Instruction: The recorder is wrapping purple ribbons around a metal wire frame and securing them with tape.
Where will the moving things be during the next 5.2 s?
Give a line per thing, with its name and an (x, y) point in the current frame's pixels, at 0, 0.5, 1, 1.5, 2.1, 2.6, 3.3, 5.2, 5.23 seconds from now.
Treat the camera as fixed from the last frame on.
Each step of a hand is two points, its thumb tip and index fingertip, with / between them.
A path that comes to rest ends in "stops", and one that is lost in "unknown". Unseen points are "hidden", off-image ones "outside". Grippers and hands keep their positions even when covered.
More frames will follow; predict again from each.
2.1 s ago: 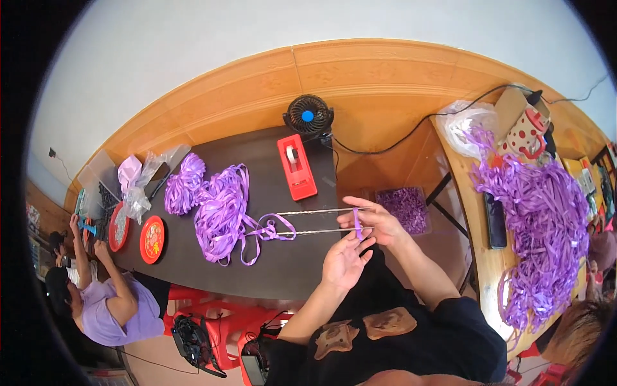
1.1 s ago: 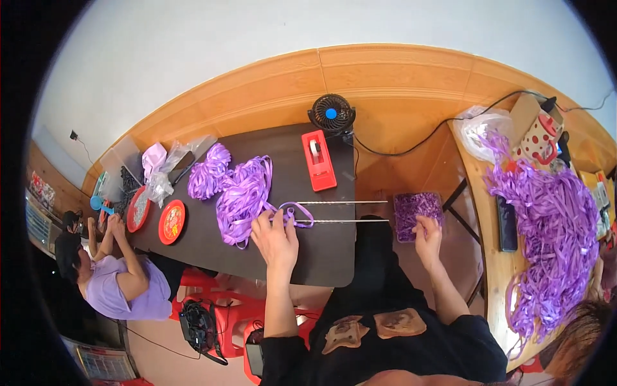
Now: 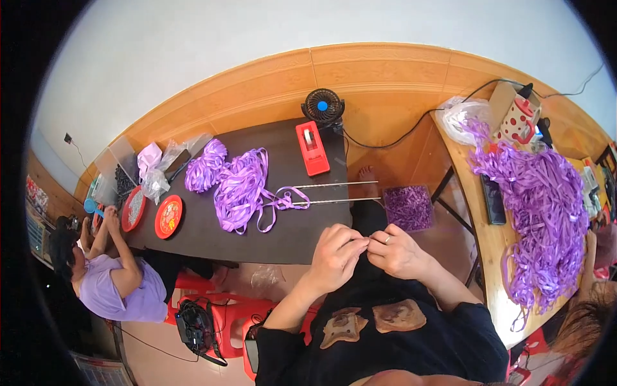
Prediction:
purple ribbon loop: (284, 202) (284, 202) (284, 202) (284, 202) (284, 202) (290, 209) (342, 220) (411, 221) (411, 223)
left hand: (361, 250)/(366, 241) (365, 252)/(367, 248) (354, 249)/(354, 242) (366, 259)/(369, 250) (317, 236)/(318, 227) (329, 229)/(331, 223) (319, 228)/(315, 221) (400, 258)/(404, 257) (400, 265)/(404, 264)
right hand: (379, 262)/(376, 256) (380, 267)/(380, 262) (378, 263)/(375, 256) (383, 270)/(381, 263) (374, 258)/(366, 253) (377, 244)/(365, 234) (411, 205)/(409, 196) (411, 192)/(406, 191) (411, 190)/(406, 190)

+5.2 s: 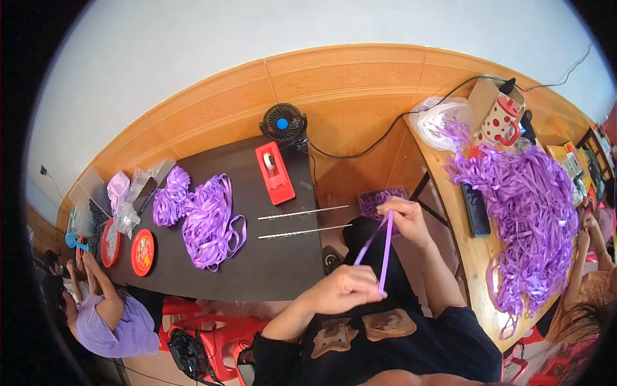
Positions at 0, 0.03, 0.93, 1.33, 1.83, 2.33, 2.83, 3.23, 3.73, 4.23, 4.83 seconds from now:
purple ribbon loop: (387, 251) (387, 253) (329, 218) (329, 226) (353, 247) (354, 263) (355, 260) (344, 274) (362, 257) (356, 231) (337, 221)
left hand: (376, 296)/(380, 294) (376, 304)/(381, 301) (324, 235)/(283, 178) (322, 217)/(275, 177) (339, 233)/(349, 220) (352, 253)/(357, 259) (351, 254)/(353, 258) (349, 256)/(350, 265) (359, 267)/(365, 265) (358, 238)/(360, 233) (339, 234)/(340, 228)
right hand: (387, 214)/(380, 212) (387, 211)/(381, 210) (372, 239)/(373, 231) (372, 250)/(373, 243) (389, 248)/(389, 233) (364, 252)/(362, 246) (361, 255)/(362, 250) (366, 263)/(359, 257) (374, 240)/(370, 234) (361, 207)/(358, 205) (335, 203)/(331, 201)

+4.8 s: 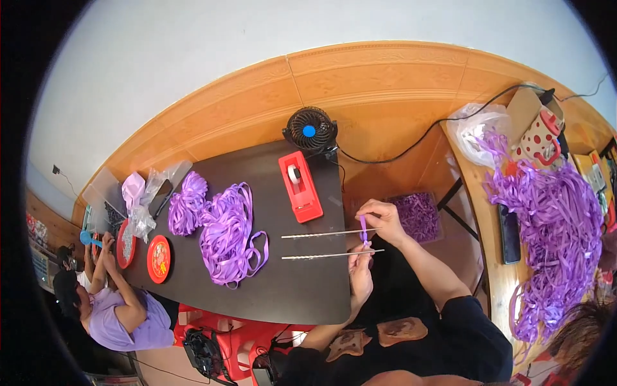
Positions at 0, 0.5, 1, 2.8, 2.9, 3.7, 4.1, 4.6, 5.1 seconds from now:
purple ribbon loop: (365, 239) (375, 260) (370, 273) stops
left hand: (366, 251)/(368, 245) (387, 293)/(391, 290) (381, 323)/(387, 317) (371, 297)/(370, 300) (371, 297)/(370, 301) (371, 301)/(370, 305) stops
right hand: (364, 218)/(360, 216) (359, 268)/(360, 270) (371, 307)/(371, 308) (370, 331)/(374, 327) (374, 322)/(377, 317) (414, 231)/(418, 223) (379, 311)/(380, 309) (391, 264)/(394, 245) (383, 273)/(380, 276)

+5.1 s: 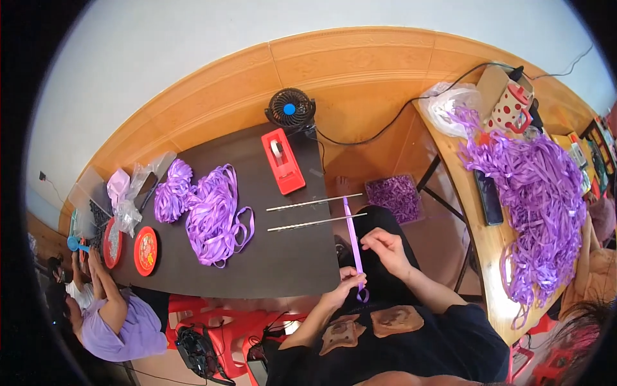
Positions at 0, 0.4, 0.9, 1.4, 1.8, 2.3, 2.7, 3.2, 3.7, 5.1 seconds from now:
purple ribbon loop: (355, 246) (355, 245) (353, 243) (352, 238) (353, 232) (352, 229) (352, 230) (357, 250) (344, 194) (351, 219)
left hand: (362, 276)/(362, 279) (363, 276)/(363, 278) (360, 275)/(361, 276) (357, 270)/(350, 259) (359, 245)/(362, 241) (357, 244)/(363, 244) (358, 261)/(364, 260) (369, 285)/(377, 281) (376, 266)/(380, 258) (347, 213)/(350, 207)
right hand: (368, 242)/(365, 246) (357, 249)/(358, 252) (357, 253)/(358, 257) (356, 254)/(358, 257) (361, 258)/(361, 259) (372, 236)/(369, 228) (362, 250)/(356, 237) (358, 252)/(357, 249) (347, 178)/(348, 178) (363, 247)/(360, 248)

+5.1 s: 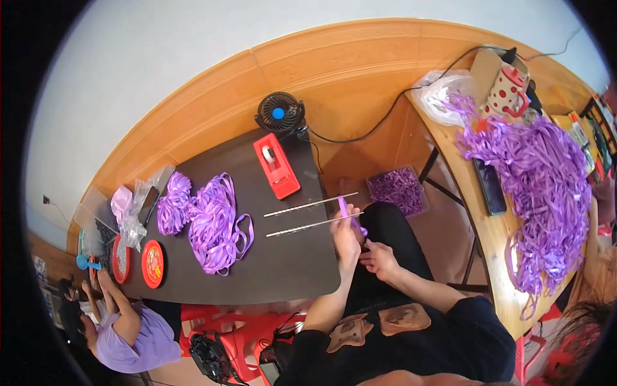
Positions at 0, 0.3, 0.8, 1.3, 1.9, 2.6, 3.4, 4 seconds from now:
purple ribbon loop: (352, 218) (344, 212) (350, 228) (349, 228) (351, 225) (352, 230) (344, 197) (348, 208)
left hand: (348, 213)/(350, 206) (346, 213)/(347, 206) (347, 214)/(349, 206) (357, 247)/(362, 243) (358, 251)/(363, 247) (358, 265)/(367, 263) (348, 212)/(345, 206) (350, 216)/(353, 210)
right hand: (366, 245)/(364, 246) (361, 234)/(361, 225) (357, 266)/(356, 262) (364, 278)/(357, 270) (372, 236)/(370, 230) (361, 252)/(354, 243) (335, 190)/(341, 192) (359, 212)/(353, 207)

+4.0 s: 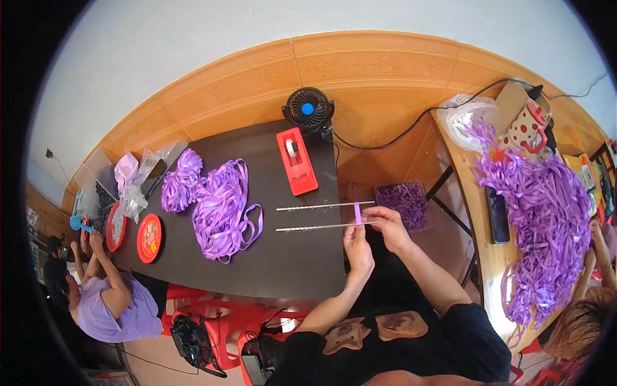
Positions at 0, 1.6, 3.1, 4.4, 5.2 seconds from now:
purple ribbon loop: (358, 214) (359, 220) (360, 217) (360, 234) (358, 220)
left hand: (359, 222)/(362, 217) (337, 218)/(362, 222) (343, 220)/(367, 221) (341, 223)/(360, 225) (340, 225)/(361, 224)
right hand: (368, 220)/(363, 214) (327, 179)/(328, 175) (334, 187)/(337, 186) (358, 213)/(366, 207) (362, 216)/(359, 216)

